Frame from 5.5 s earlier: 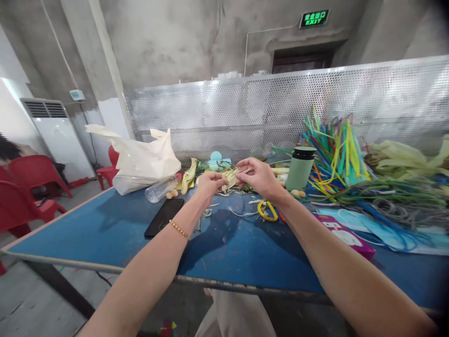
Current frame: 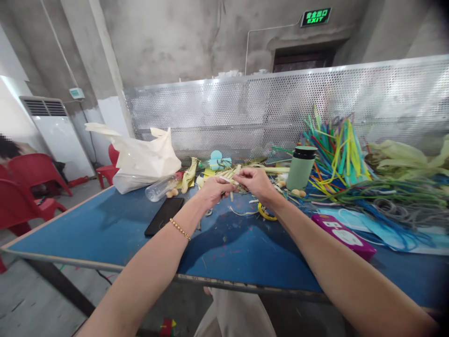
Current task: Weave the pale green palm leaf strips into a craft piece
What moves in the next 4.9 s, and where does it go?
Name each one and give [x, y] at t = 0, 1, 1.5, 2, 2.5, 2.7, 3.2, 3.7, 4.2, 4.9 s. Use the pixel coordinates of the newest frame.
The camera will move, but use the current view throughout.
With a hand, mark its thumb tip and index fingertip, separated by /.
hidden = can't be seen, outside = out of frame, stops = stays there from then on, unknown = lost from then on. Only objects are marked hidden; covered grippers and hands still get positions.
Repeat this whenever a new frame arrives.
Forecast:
left hand: [238, 189]/[235, 189] [240, 185]/[238, 185] [241, 187]/[237, 187] [237, 181]/[232, 183] [236, 180]/[230, 183] [236, 181]/[230, 184] [233, 183]/[228, 185] [229, 184]/[227, 183] [230, 183]/[227, 183] [239, 183]/[233, 190]
right hand: [231, 176]/[239, 182] [232, 175]/[238, 181] [231, 175]/[237, 181] [228, 180]/[228, 183] [229, 181]/[229, 182] [229, 181]/[230, 184] [233, 184]/[234, 185] [236, 185]/[237, 187] [236, 185]/[236, 187] [233, 187]/[235, 189]

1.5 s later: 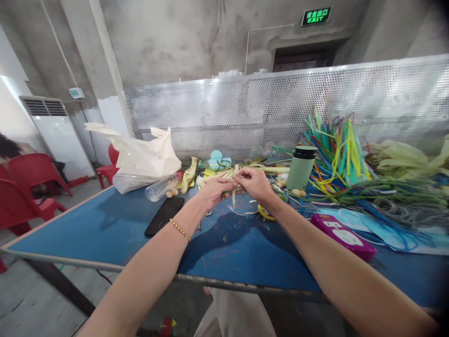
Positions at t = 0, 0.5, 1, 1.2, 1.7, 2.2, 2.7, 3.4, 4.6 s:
left hand: [241, 187]/[237, 187] [237, 181]/[232, 183] [236, 180]/[230, 183] [236, 181]/[230, 184] [233, 183]/[228, 185] [229, 184]/[227, 183] [230, 183]/[227, 183] [239, 183]/[233, 190] [232, 177]/[226, 185]
right hand: [231, 175]/[237, 181] [228, 180]/[228, 183] [229, 181]/[229, 182] [229, 181]/[230, 184] [232, 184]/[234, 185] [236, 185]/[237, 187] [235, 185]/[236, 187] [232, 187]/[235, 189] [226, 183]/[232, 191]

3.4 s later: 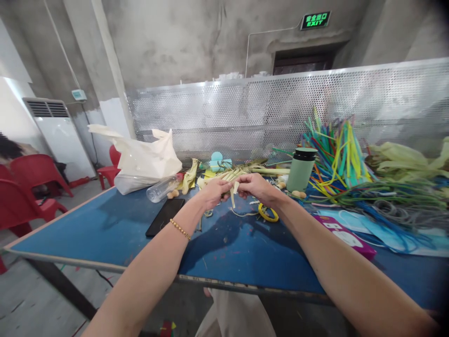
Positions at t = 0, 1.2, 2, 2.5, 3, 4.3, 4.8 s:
left hand: [239, 184]/[234, 191] [233, 179]/[226, 186] [234, 181]/[225, 185] [233, 178]/[228, 181] [234, 180]/[228, 183] [238, 185]/[231, 187] [238, 183]/[232, 188]
right hand: [233, 188]/[236, 190] [227, 185]/[233, 192] [229, 184]/[230, 187] [228, 183]/[230, 187] [231, 176]/[238, 183] [232, 177]/[234, 180] [232, 179]/[234, 182]

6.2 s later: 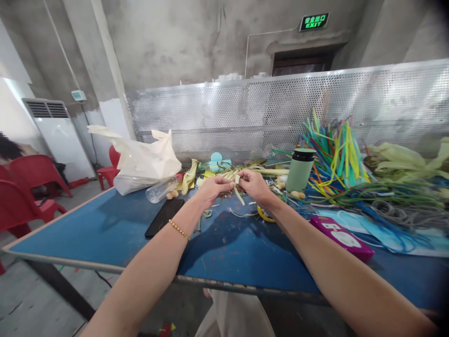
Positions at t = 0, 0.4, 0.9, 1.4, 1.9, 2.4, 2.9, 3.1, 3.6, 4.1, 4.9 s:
left hand: [237, 186]/[233, 186] [238, 194]/[231, 191] [239, 194]/[236, 195] [228, 178]/[227, 181] [231, 177]/[229, 180] [230, 176]/[227, 179] [236, 181]/[233, 185] [235, 179]/[234, 185] [235, 178]/[233, 185] [236, 178]/[231, 186] [235, 182]/[233, 184]
right hand: [233, 179]/[237, 181] [233, 186]/[232, 188] [230, 185]/[229, 186] [227, 186]/[234, 196] [227, 190]/[231, 197] [228, 194]/[227, 201] [231, 183]/[233, 185] [232, 185]/[233, 187] [230, 183]/[232, 187] [229, 183]/[231, 186] [230, 177]/[230, 183]

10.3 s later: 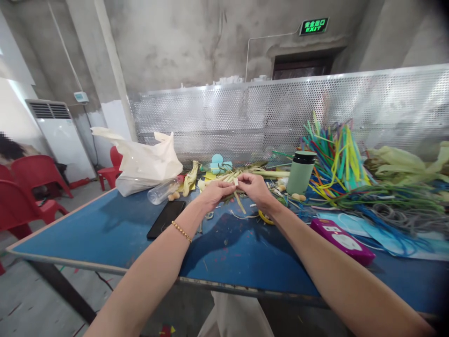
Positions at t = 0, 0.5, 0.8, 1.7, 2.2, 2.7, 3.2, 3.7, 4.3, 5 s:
left hand: [241, 188]/[238, 191] [228, 180]/[226, 180] [232, 183]/[229, 183] [235, 184]/[228, 187] [233, 185]/[228, 186] [235, 185]/[224, 187] [236, 185]/[230, 187] stops

